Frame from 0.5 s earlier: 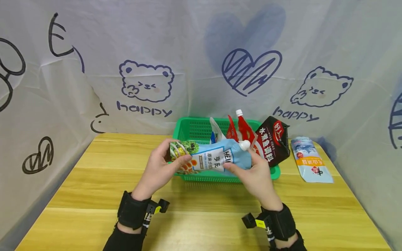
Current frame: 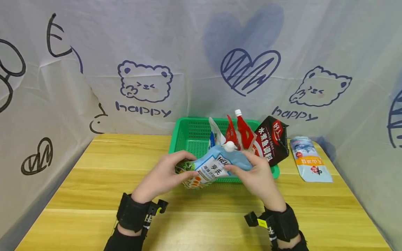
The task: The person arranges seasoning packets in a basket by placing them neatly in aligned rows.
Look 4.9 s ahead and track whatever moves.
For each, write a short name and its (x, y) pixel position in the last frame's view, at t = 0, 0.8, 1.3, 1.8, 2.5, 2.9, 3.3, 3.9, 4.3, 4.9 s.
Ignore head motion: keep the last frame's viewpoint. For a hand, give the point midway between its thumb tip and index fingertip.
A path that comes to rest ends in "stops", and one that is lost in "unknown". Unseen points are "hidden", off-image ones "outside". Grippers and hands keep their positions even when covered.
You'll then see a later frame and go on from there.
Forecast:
light blue Heinz salad dressing pouch: (210, 168) (208, 163) (209, 158) (201, 145) (195, 143) (197, 145) (199, 145) (202, 148) (200, 148) (203, 150)
left hand: (198, 166) (197, 163) (194, 156) (186, 162) (183, 170) stops
right hand: (225, 159) (225, 155) (227, 155) (210, 140) (197, 133) (197, 132) (201, 134) (205, 133) (203, 136) (215, 141)

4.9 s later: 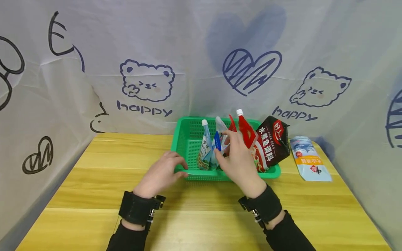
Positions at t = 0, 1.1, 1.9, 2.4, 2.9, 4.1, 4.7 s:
pale blue salt bag with orange band: (309, 159) (309, 159) (304, 159) (305, 167) (314, 167) (237, 153) (217, 160)
left hand: (187, 171) (188, 171) (187, 172) (188, 172) (188, 172) (187, 172) (191, 153)
right hand: (217, 140) (313, 148) (305, 162) (306, 166) (314, 168) (242, 158) (223, 165)

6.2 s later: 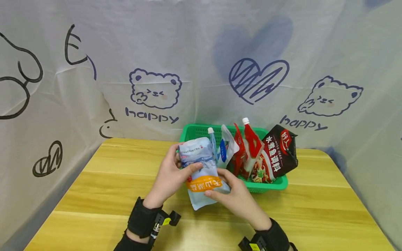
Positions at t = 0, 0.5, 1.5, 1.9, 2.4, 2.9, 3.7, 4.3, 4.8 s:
pale blue salt bag with orange band: (202, 175) (203, 176) (210, 186) (210, 174) (209, 166) (212, 168) (212, 177) (212, 170) (213, 169)
left hand: (194, 153) (195, 154) (200, 171) (194, 161) (190, 155) (193, 161) (203, 172) (201, 168) (202, 168)
right hand: (206, 177) (210, 180) (218, 183) (231, 161) (225, 167) (229, 167) (227, 169) (229, 163) (223, 166)

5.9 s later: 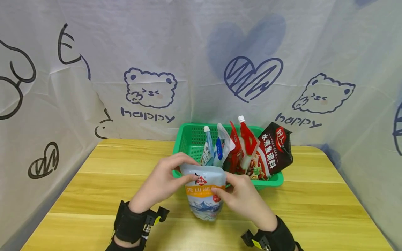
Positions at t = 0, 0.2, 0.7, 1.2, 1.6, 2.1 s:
pale blue salt bag with orange band: (204, 195) (204, 199) (204, 197) (196, 178) (188, 155) (192, 146)
left hand: (198, 171) (200, 174) (199, 173) (190, 152) (181, 131) (184, 127)
right hand: (209, 182) (207, 185) (207, 185) (223, 174) stops

